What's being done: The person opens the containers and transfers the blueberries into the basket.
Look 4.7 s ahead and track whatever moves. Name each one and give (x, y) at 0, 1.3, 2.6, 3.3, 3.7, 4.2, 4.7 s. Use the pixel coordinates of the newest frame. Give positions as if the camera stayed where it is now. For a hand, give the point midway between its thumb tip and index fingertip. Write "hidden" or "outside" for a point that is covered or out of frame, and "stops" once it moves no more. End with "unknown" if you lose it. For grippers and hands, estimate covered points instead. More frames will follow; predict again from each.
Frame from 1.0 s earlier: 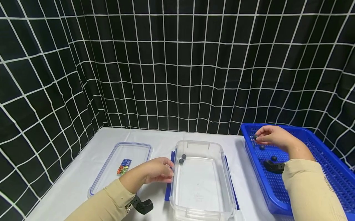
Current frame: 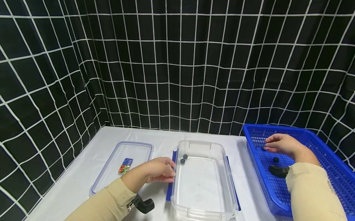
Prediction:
dark blueberry: (183, 161) (183, 161) (183, 161) (182, 161) (181, 157) (181, 153) (188, 140)
right hand: (265, 141) (216, 130) (191, 147) (191, 156) (190, 153) (190, 149) (196, 138)

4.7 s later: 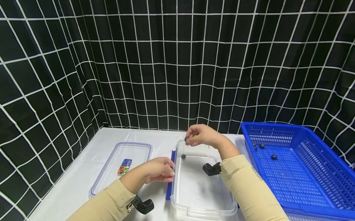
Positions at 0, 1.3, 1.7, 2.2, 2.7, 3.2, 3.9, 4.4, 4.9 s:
dark blueberry: (186, 139) (259, 128) (265, 139) (270, 143) hidden hidden hidden hidden (286, 183)
right hand: (194, 137) (260, 123) (265, 132) (271, 136) (272, 136) (270, 132) (243, 119) (210, 127) (193, 135)

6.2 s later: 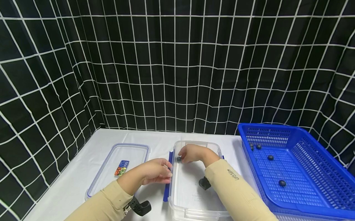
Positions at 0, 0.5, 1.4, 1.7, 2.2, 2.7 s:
dark blueberry: (179, 158) (178, 158) (179, 147) (190, 139) (228, 126) (259, 137)
right hand: (188, 155) (187, 155) (188, 144) (197, 136) (231, 125) (258, 131)

